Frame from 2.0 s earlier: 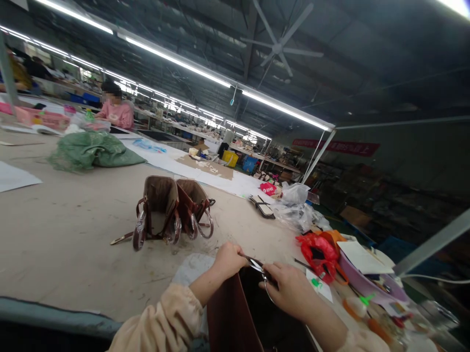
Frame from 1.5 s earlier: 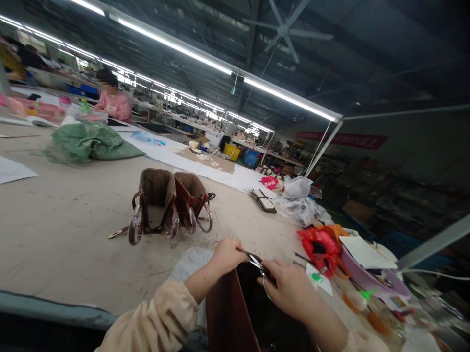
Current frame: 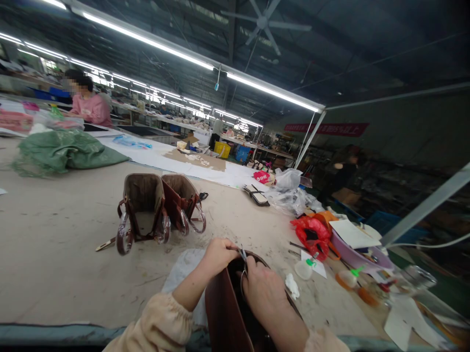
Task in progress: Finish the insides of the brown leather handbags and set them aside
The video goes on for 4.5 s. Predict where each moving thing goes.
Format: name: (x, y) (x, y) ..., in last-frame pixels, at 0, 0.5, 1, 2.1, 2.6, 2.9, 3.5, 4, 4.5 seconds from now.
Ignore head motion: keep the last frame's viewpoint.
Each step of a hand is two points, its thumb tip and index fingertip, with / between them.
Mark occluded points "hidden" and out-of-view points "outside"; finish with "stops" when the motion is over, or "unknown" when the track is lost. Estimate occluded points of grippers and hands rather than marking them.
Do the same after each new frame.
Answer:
brown leather handbag: (239, 308) (240, 309) (242, 311) (241, 314) (248, 312) (245, 311) (246, 312) (247, 314) (249, 324)
metal scissors: (245, 264) (245, 263) (248, 263) (244, 275) (259, 269) (252, 267) stops
right hand: (247, 273)/(249, 270) (238, 273)/(250, 267) (242, 270)/(251, 268) (240, 284)/(249, 282) (256, 278)/(267, 270) (249, 277)/(259, 272) (248, 275)/(258, 273) stops

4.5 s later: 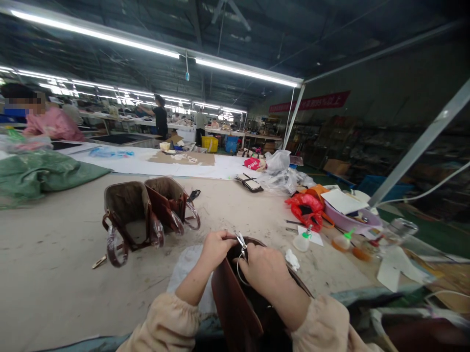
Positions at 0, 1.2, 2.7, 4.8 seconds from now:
brown leather handbag: (248, 303) (251, 299) (262, 292) hidden
metal scissors: (242, 249) (247, 251) (311, 271) (318, 270)
left hand: (237, 241)/(238, 239) (239, 241)/(240, 240) (239, 242)/(239, 241) (198, 261)/(198, 266)
right hand: (240, 258)/(250, 255) (240, 262)/(252, 252) (307, 269)/(307, 264) unknown

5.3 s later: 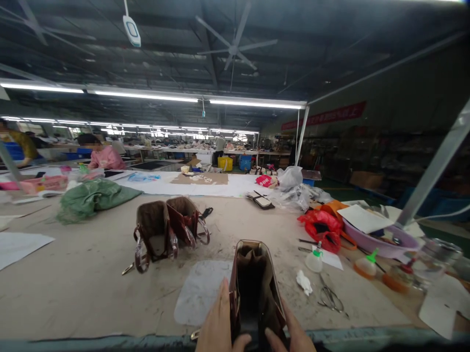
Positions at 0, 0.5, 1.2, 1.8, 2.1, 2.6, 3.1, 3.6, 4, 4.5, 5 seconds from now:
brown leather handbag: (256, 298) (246, 304) (248, 303) (246, 297) stops
left hand: (236, 334)/(225, 286) (227, 305)/(224, 279) (223, 286)/(226, 281) (223, 281)/(224, 274) (225, 280)/(225, 275) (225, 277)/(225, 276) (225, 276)/(225, 275) (223, 279)/(224, 273) (222, 273)/(222, 275) stops
right hand: (272, 332)/(275, 297) (285, 307)/(278, 304) (253, 267)/(255, 271) (246, 262)/(250, 268) (245, 261)/(250, 267) (245, 258)/(249, 264) (244, 257)/(249, 263) (244, 257)/(249, 263) (245, 255)/(248, 261) (245, 256)/(248, 260) (244, 254)/(246, 250)

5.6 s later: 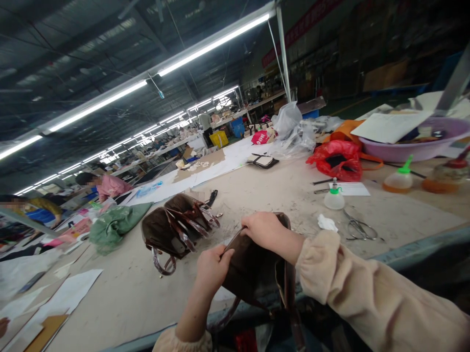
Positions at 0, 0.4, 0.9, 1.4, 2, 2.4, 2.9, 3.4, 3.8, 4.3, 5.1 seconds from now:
brown leather handbag: (257, 270) (255, 270) (258, 268) (256, 269) (258, 269) (258, 266) (260, 266) (259, 266) (260, 261) (263, 259) (266, 259)
left hand: (232, 251)/(227, 263) (240, 238)/(234, 244) (242, 237)/(247, 234) (241, 235)/(242, 237) (244, 234)/(240, 244) (243, 229)/(240, 239) (246, 231)/(241, 242) (247, 232)/(243, 241) (253, 223)/(248, 229) (254, 218)/(249, 225) unknown
right hand: (243, 231)/(248, 230) (245, 228)/(248, 229) (248, 230)/(247, 221) (251, 228)/(253, 230) (250, 225)/(254, 228) (256, 225)/(262, 224) (259, 216)/(263, 217) (258, 214)/(262, 216) stops

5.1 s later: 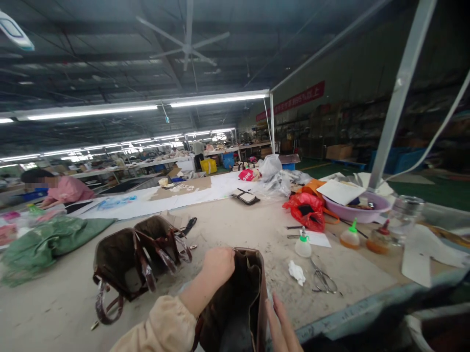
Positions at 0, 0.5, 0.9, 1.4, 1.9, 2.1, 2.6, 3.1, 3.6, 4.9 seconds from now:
brown leather handbag: (237, 306) (239, 306) (246, 309) (248, 320) (249, 313) (245, 310) (244, 308) (242, 312) (241, 312) (238, 314)

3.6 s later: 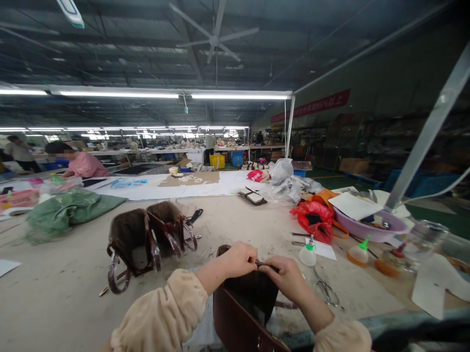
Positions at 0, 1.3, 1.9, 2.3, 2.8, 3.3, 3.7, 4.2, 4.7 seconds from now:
left hand: (256, 267)/(253, 270) (232, 265)/(238, 257) (241, 263)/(235, 262) (242, 255)/(237, 258) (243, 252)/(236, 255) (242, 252)/(237, 256) (242, 250)/(236, 254) (238, 252)/(234, 256) (235, 275)/(231, 242)
right hand: (262, 267)/(260, 271) (264, 264)/(268, 272) (264, 264)/(268, 273) (264, 264)/(268, 272) (264, 261)/(267, 269) (264, 260)/(265, 265) (264, 262)/(265, 267) (253, 259)/(260, 268) (243, 256)/(248, 261)

